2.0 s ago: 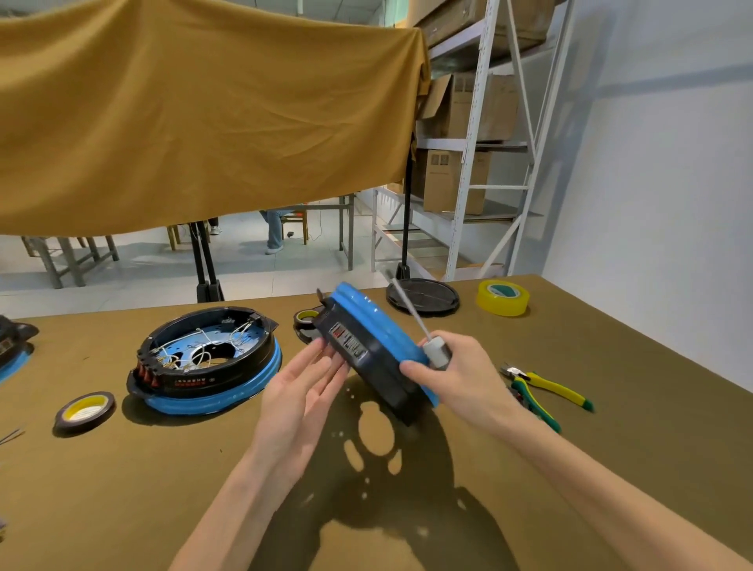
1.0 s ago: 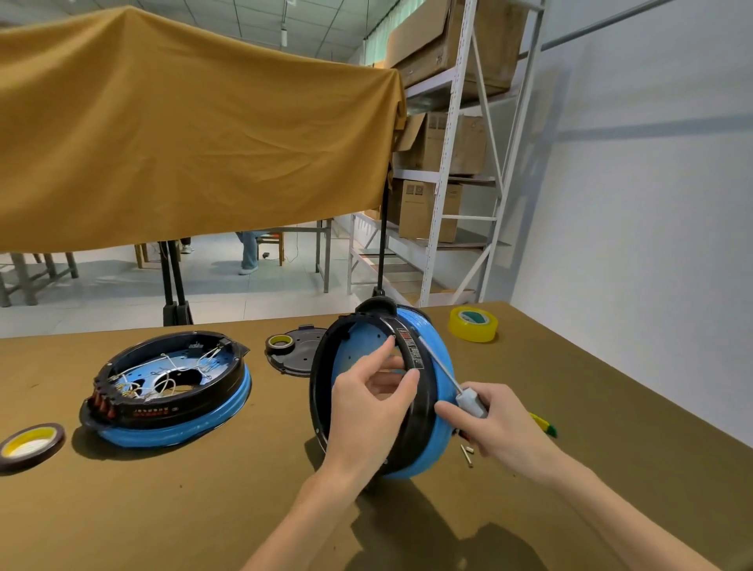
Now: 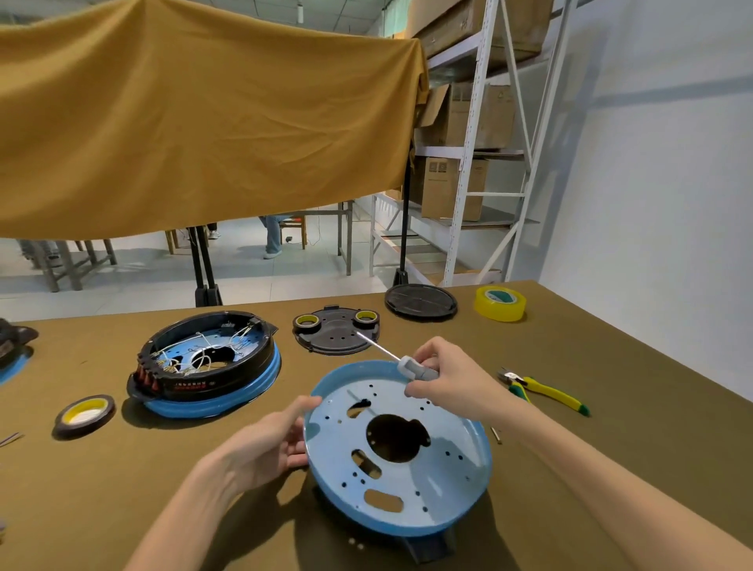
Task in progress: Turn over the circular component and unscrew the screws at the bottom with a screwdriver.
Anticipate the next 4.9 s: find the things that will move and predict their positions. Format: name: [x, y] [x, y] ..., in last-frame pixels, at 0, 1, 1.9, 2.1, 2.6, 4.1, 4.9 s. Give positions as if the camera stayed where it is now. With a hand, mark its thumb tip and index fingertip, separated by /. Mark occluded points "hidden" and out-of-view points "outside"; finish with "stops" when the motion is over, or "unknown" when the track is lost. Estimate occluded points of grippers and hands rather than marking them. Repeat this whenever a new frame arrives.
blue and black circular housing: [398, 450] [406, 455] [428, 471] stops
gray-handled screwdriver: [406, 364] [402, 389] [356, 362] [346, 357] [348, 360] [356, 364] [351, 366]
left hand: [328, 402]/[327, 420] [329, 406]/[338, 426] [348, 422]/[356, 454] [347, 419]/[356, 451] [346, 422]/[360, 456] [348, 422]/[361, 459] [345, 420]/[358, 454]
right hand: [404, 388]/[413, 364] [392, 388]/[396, 382] [338, 352]/[350, 331] [330, 359]/[331, 316] [327, 354]/[345, 332] [322, 332]/[355, 319] [317, 346]/[345, 321]

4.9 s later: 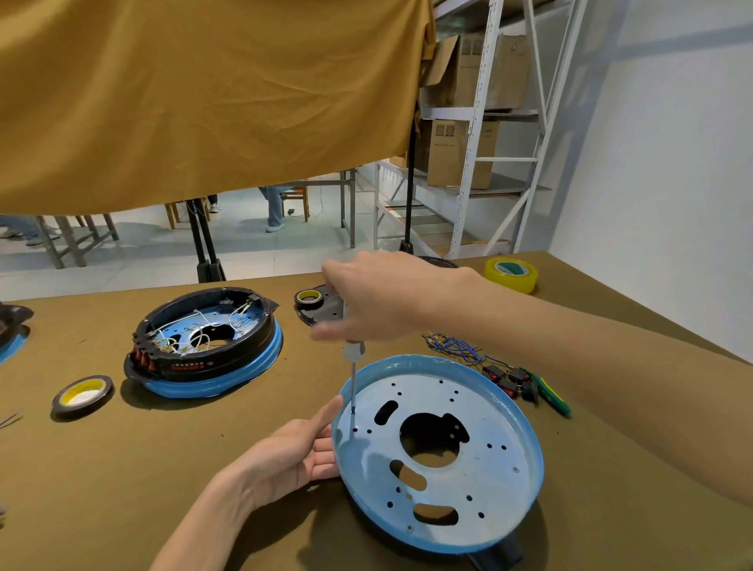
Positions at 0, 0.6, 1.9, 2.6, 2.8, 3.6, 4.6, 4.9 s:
blue and black circular housing: [438, 454] [437, 455] [445, 463] [428, 411] stops
gray-handled screwdriver: [354, 347] [360, 342] [367, 336] [362, 339] [358, 337] [354, 341] stops
left hand: [348, 401]/[363, 434] [347, 402]/[365, 438] [351, 399]/[359, 441] [359, 407]/[357, 439] stops
right hand: [316, 326]/[346, 299] [339, 317]/[342, 298] [337, 312]/[360, 301] [335, 317]/[349, 299] [330, 321]/[347, 299] [351, 337]/[328, 311] [333, 351]/[342, 312] [352, 351]/[328, 317]

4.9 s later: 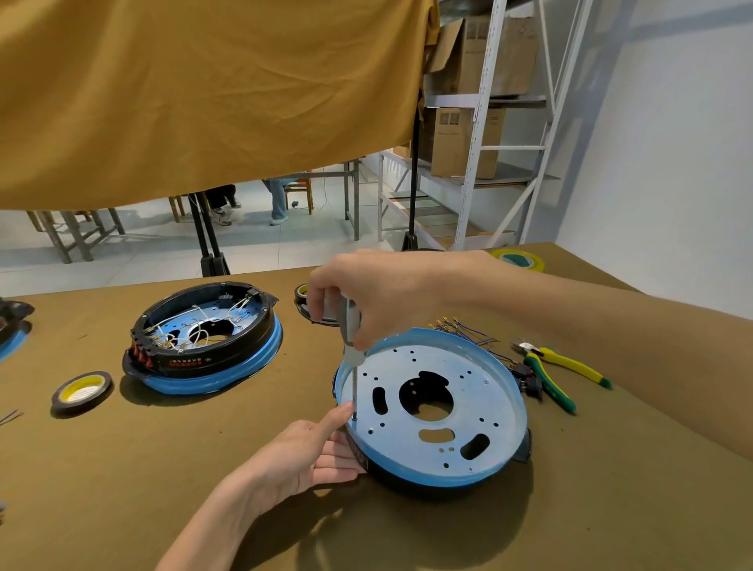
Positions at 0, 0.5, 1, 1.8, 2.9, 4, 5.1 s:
blue and black circular housing: [431, 410] [431, 411] [431, 411] [430, 411] [430, 412] [429, 412] [373, 384]
gray-handled screwdriver: [352, 341] [353, 342] [353, 342] [354, 346] [361, 343] [357, 343] [482, 396]
left hand: [359, 409]/[357, 442] [359, 409]/[356, 442] [358, 410]/[357, 442] [358, 409]/[355, 443] [359, 413]/[354, 443] [357, 407]/[355, 439] [309, 390]/[306, 424]
right hand: [347, 348]/[323, 314] [325, 342]/[334, 298] [311, 321]/[353, 307] [319, 324]/[336, 301] [325, 325]/[352, 298] [347, 343]/[340, 311] [478, 408]/[479, 380]

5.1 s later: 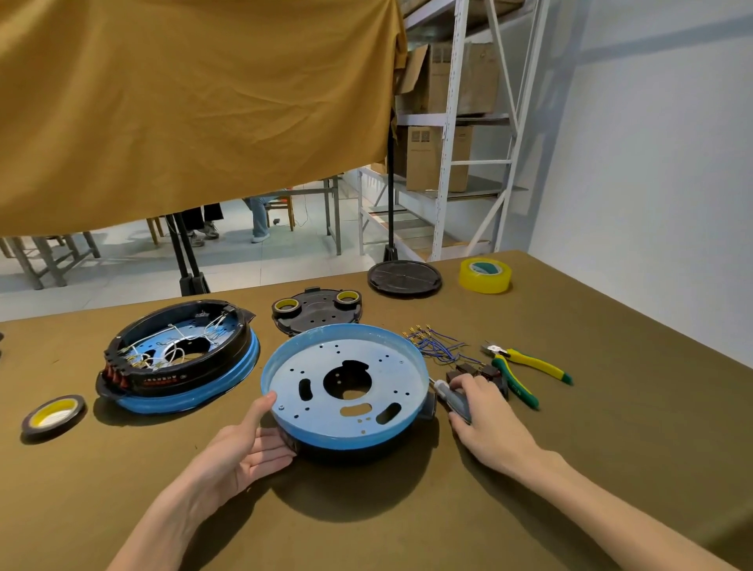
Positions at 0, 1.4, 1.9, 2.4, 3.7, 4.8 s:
right hand: [447, 409]/[447, 382] [280, 405]/[283, 401] [282, 411]/[280, 401] [286, 412]/[280, 404] [282, 412]/[284, 405] [306, 371]/[302, 376]

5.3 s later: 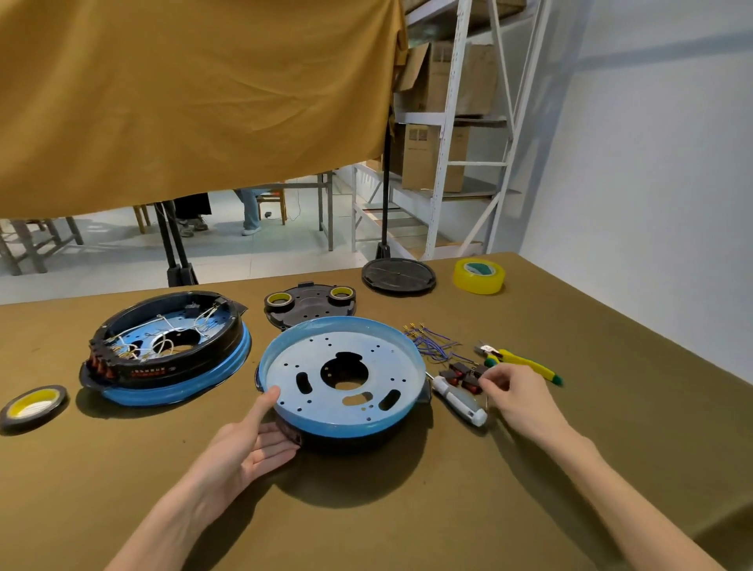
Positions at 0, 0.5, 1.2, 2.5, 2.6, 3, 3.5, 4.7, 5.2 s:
blue and black circular housing: [342, 381] [347, 381] [347, 381] [350, 380] [350, 381] [361, 376] [362, 368] [353, 386] [355, 385]
long silver screw: [486, 401] [481, 404] [475, 408] [469, 405] stops
left hand: [285, 394]/[283, 425] [292, 397]/[289, 427] [290, 397]/[290, 426] [292, 398]/[295, 430] [293, 401]/[300, 431] [293, 430]/[307, 421] [275, 406]/[281, 399] [325, 399]/[328, 380] [317, 402]/[317, 380]
right hand: [482, 380]/[478, 384] [468, 395]/[462, 396] [463, 393]/[464, 396] [461, 381]/[453, 379] [418, 368]/[416, 370] [340, 442]/[321, 380] [340, 435]/[329, 376] [448, 369]/[445, 370] [484, 389]/[482, 391]

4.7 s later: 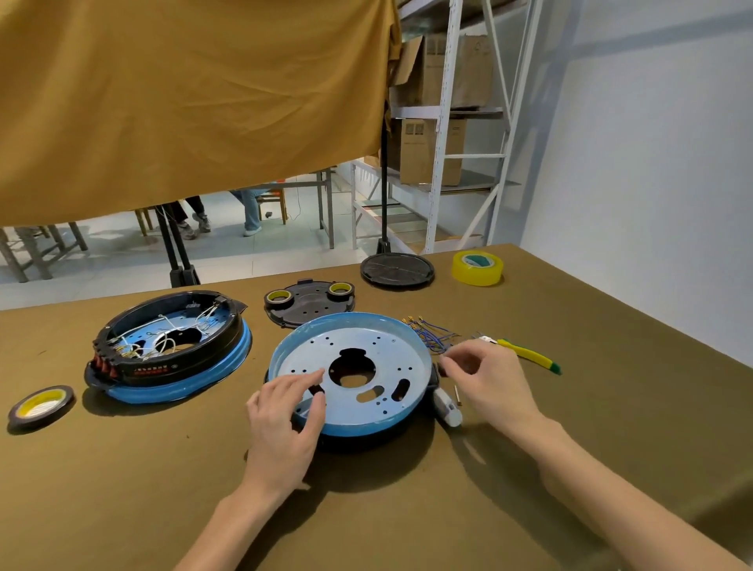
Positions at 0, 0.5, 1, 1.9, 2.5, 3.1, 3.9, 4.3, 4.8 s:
blue and black circular housing: [349, 378] [352, 377] [348, 377] [323, 374] [341, 318] [353, 321] [352, 374] [363, 381] [374, 390]
gray-handled screwdriver: [445, 405] [445, 405] [447, 399] [364, 409] [377, 258] [379, 246] [323, 370] [346, 320] [287, 296]
left hand: [323, 390]/[325, 372] [315, 394]/[314, 372] [346, 431]/[336, 421] [274, 418]/[250, 378] [333, 351]/[304, 316] [333, 325]/[340, 314] [291, 383]/[288, 414] [307, 398]/[303, 420] [302, 392]/[305, 424]
right hand: [444, 359]/[441, 360] [481, 378]/[479, 380] [438, 402]/[449, 411] [358, 430]/[376, 406] [362, 282]/[369, 278] [358, 272]/[382, 276] [307, 375]/[327, 380] [343, 285]/[341, 313] [315, 252]/[298, 288]

